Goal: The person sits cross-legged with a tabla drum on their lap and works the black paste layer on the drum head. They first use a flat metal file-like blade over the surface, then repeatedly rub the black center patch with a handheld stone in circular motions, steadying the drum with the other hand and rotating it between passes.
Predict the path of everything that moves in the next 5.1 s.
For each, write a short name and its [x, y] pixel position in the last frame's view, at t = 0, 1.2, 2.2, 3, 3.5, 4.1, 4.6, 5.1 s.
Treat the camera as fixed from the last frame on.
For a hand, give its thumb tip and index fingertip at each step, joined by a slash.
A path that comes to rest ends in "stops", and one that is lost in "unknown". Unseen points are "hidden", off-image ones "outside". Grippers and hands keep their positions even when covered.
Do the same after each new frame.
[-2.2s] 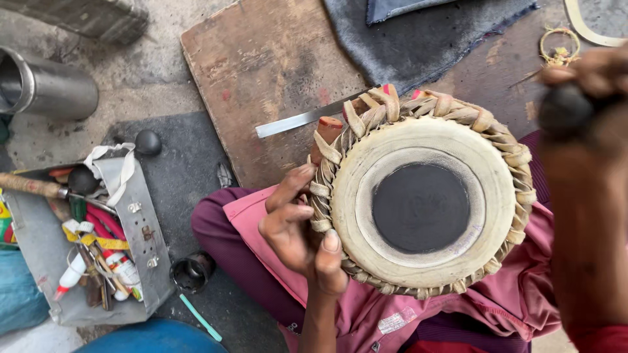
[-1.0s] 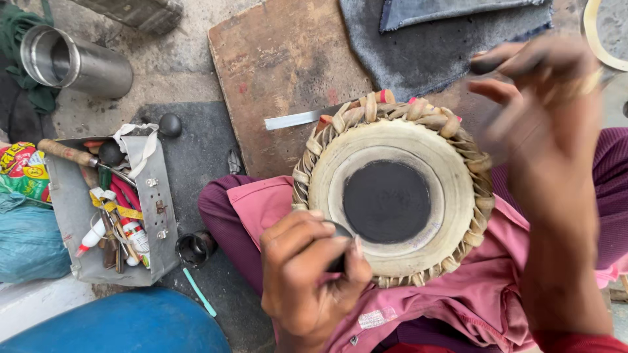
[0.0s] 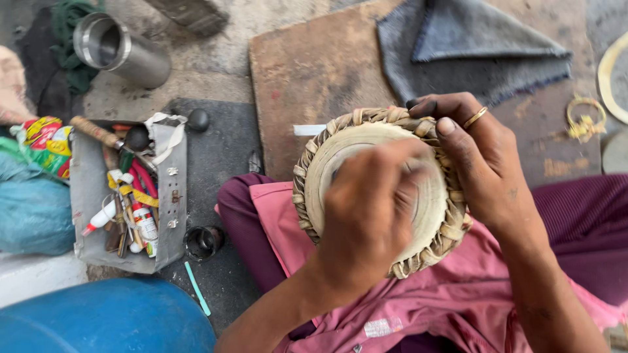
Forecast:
tabla drum: [381, 190] [370, 184] [373, 184] [359, 179] [351, 173] [373, 179] [370, 181] [375, 184]
left hand: [427, 165]/[408, 151] [396, 93]/[376, 66] [365, 110]/[347, 90] [407, 152]/[393, 133] [427, 144]/[418, 127] [350, 84]/[338, 74] [340, 104]/[330, 96] [375, 141]/[370, 133]
right hand: [443, 120]/[421, 113] [448, 119]/[429, 114] [458, 121]/[432, 117] [448, 119]/[426, 113] [448, 115]/[431, 110] [451, 127]/[431, 122] [449, 126]/[434, 124] [462, 129]/[444, 127]

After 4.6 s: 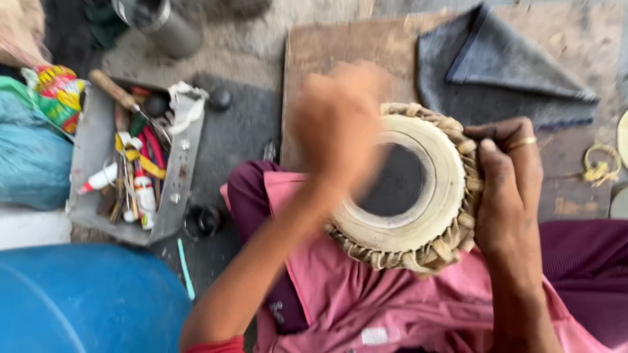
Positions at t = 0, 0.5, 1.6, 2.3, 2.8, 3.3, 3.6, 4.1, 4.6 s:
tabla drum: [394, 186] [402, 190] [383, 182] [377, 180] [394, 188] [404, 189] [391, 180] [394, 180] [379, 176]
left hand: [382, 104]/[374, 95] [411, 147]/[407, 138] [425, 139]/[425, 134] [389, 131]/[385, 132] [414, 124]/[410, 123] [399, 96]/[393, 94] [370, 107]/[365, 105] [350, 94]/[345, 92] [350, 116]/[344, 112]
right hand: [481, 146]/[466, 142] [495, 151]/[477, 146] [467, 148]/[466, 141] [476, 156]/[469, 158] [502, 166]/[488, 166] [488, 163]/[487, 161] [493, 160]/[482, 160] [499, 154]/[485, 157] [483, 149]/[485, 166]

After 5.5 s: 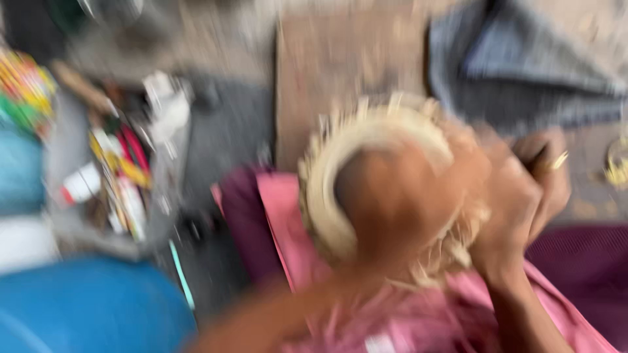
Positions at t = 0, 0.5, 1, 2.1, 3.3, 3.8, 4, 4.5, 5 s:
tabla drum: [385, 186] [404, 191] [414, 196] [475, 286] [482, 252] [471, 242] [473, 238] [482, 236] [474, 228]
black polishing stone: hidden hidden hidden hidden [585, 309] [580, 292] [583, 286] [607, 263] [536, 277]
left hand: [440, 166]/[427, 139] [392, 108]/[373, 80] [381, 91]/[367, 88] [461, 249]/[406, 293] [408, 287]/[386, 238] outside/[518, 348] outside [434, 302]/[412, 228] [389, 252]/[428, 215]
right hand: [510, 155]/[503, 169] [528, 164]/[517, 166] [547, 199]/[536, 200] outside [622, 275]/[581, 259] [616, 285]/[618, 308] [619, 242]/[613, 264] outside [597, 202]/[580, 193]

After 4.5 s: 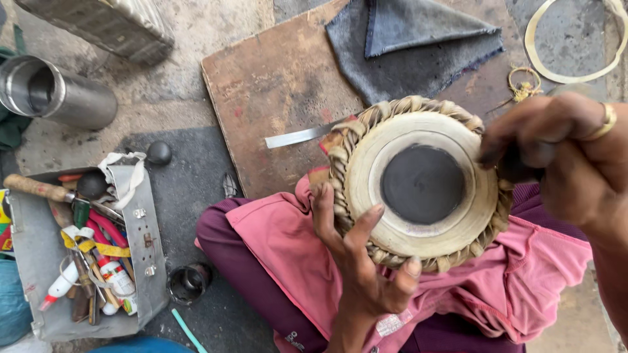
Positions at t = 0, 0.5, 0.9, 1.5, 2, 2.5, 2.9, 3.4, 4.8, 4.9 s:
tabla drum: [421, 182] [414, 179] [413, 178] [419, 178] [441, 154] [441, 135] [447, 137] [465, 134] [456, 137] [456, 127]
black polishing stone: [517, 165] [464, 196] [450, 211] hidden hidden hidden hidden hidden hidden hidden
left hand: [406, 256]/[364, 199] [354, 228]/[377, 184] [345, 219]/[370, 179] [369, 225]/[338, 169] [393, 199]/[364, 143] [399, 170]/[366, 118] [416, 154]/[392, 108] [433, 168]/[382, 113] [413, 163]/[378, 146] [416, 164]/[374, 148]
right hand: [528, 133]/[530, 144] [477, 117]/[467, 116] [433, 151]/[440, 149] [380, 180]/[372, 158] [380, 128]/[381, 103] [402, 103]/[399, 69] [432, 95]/[420, 69] [462, 64]/[463, 34] [466, 10]/[478, 2] outside/[491, 4]

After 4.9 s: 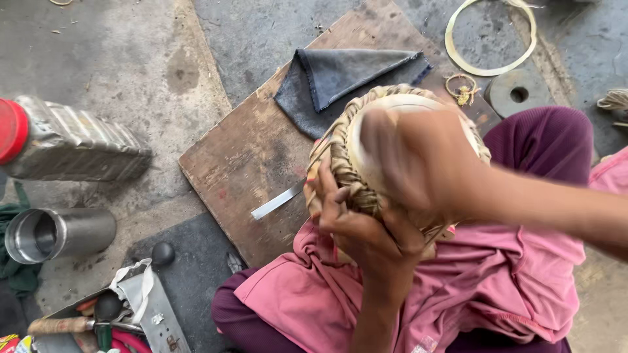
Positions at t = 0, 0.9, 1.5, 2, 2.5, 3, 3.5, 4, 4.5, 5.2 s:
tabla drum: [402, 162] [409, 168] [406, 157] [413, 168] [421, 164] [425, 161] [417, 175] [412, 177] [376, 223] [377, 228]
black polishing stone: hidden hidden hidden hidden hidden hidden [436, 118] [451, 121] [465, 124] [363, 280]
left hand: [380, 205]/[340, 201] [392, 211]/[347, 202] [388, 202]/[343, 196] [402, 214]/[358, 205] [407, 213]/[381, 177] [409, 215]/[391, 175] [404, 235]/[381, 194] [393, 242]/[372, 201] [341, 286]/[331, 246] [390, 253]/[324, 247]
right hand: [385, 42]/[395, 50] [379, 69]/[379, 64] [370, 119]/[361, 95] [399, 100]/[390, 83] [417, 79]/[424, 80] [427, 71]/[438, 85] [423, 61]/[431, 70] [393, 85]/[401, 82] [517, 16]/[500, 79] [427, 174]/[392, 173]

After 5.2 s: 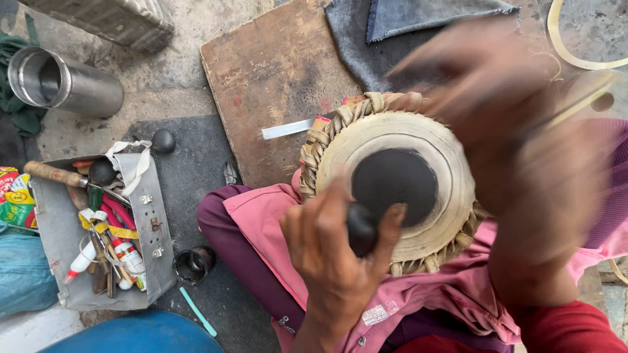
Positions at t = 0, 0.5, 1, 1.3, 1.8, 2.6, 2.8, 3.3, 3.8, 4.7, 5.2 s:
tabla drum: [394, 184] [394, 184] [394, 184] [396, 181] [368, 183] [309, 183] [302, 195] [320, 195] [321, 196] [307, 187] [314, 188]
black polishing stone: [359, 229] [339, 217] [330, 257] [337, 244] [352, 203] hidden hidden hidden hidden hidden hidden
left hand: [396, 213]/[331, 184] [354, 187]/[339, 190] [323, 221]/[349, 214] [305, 210]/[334, 226] [361, 156]/[340, 186] [281, 116]/[283, 108] [273, 105]/[273, 95] [262, 93]/[261, 86] [279, 102]/[280, 95] [368, 132]/[371, 126] [385, 138]/[388, 135]
right hand: [486, 142]/[440, 129] [618, 26]/[574, 20] [567, 25]/[533, 40] [528, 51]/[498, 60] [431, 101]/[415, 97] [377, 96]/[369, 91] [386, 98]/[371, 97] [395, 93]/[380, 97] [389, 95]/[377, 99] [412, 76]/[393, 97] [452, 92]/[425, 109]

